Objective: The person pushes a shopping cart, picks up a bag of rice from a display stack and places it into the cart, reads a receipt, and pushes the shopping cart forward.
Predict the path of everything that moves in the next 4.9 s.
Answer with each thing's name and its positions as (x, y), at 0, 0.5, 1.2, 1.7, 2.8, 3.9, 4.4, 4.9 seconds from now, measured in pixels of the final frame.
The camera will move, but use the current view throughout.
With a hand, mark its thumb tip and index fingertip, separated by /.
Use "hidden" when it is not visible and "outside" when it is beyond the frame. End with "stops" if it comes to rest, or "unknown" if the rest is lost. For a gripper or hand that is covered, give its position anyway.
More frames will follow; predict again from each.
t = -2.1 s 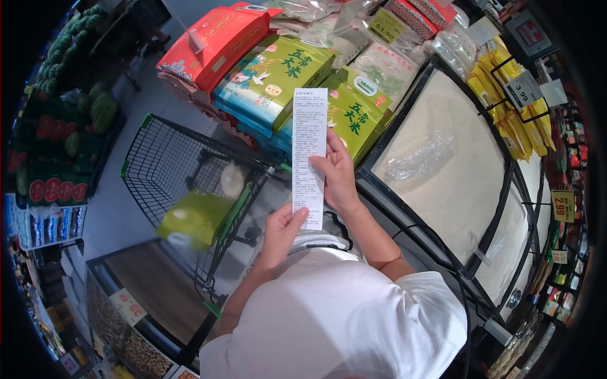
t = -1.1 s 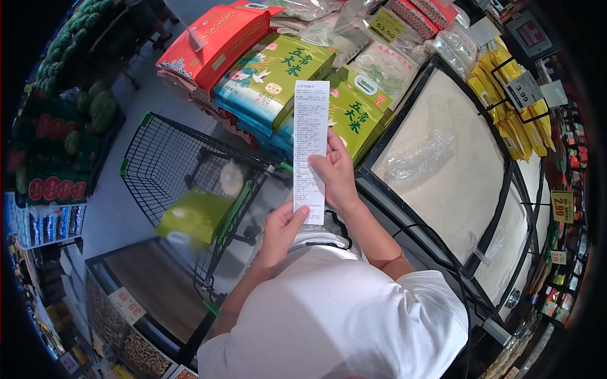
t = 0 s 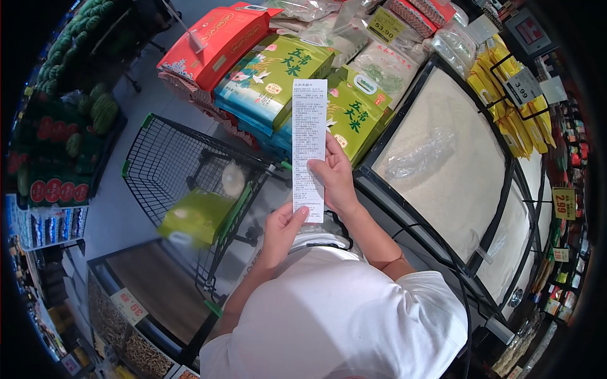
long white paper receipt: (309, 151) (310, 148) (309, 148) (312, 146) (282, 172) (221, 185) (202, 192) (169, 185)
black wire shopping cart with green trim: (200, 191) (200, 191) (200, 191) (200, 191) (200, 191) (200, 191) (185, 190) (179, 173)
left hand: (305, 209)/(312, 202) (305, 211)/(312, 205) (305, 210)/(312, 204) (307, 211)/(315, 205) (288, 204)/(295, 196) (224, 267)/(222, 266) (211, 262)/(210, 261) (186, 245)/(186, 246)
right hand: (309, 164)/(314, 129) (311, 160)/(315, 128) (310, 164)/(314, 129) (313, 161)/(316, 128) (283, 170)/(274, 145) (217, 181)/(215, 177) (207, 193)/(203, 183) (219, 186)/(220, 181)

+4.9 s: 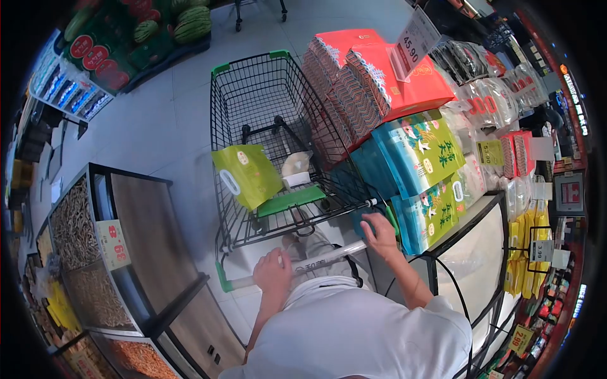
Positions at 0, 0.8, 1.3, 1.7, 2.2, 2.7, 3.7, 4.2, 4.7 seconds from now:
black wire shopping cart with green trim: (278, 156) (264, 109) (246, 81) (236, 61) (248, 45) (269, 28) (312, 21) (329, 21) (343, 21)
left hand: (283, 253)/(280, 253) (237, 179)/(233, 188) (205, 123)/(200, 130) (193, 89)/(188, 97) (195, 60)/(189, 65) (213, 29)/(208, 32) outside/(251, 1) outside outside
right hand: (362, 223)/(364, 218) (323, 171)/(330, 178) (277, 117)/(286, 127) (253, 84)/(261, 95) (244, 62)/(250, 72) (247, 37)/(252, 44) (272, 7)/(274, 14) (296, 2)/(294, 9) (315, 2)/(312, 8)

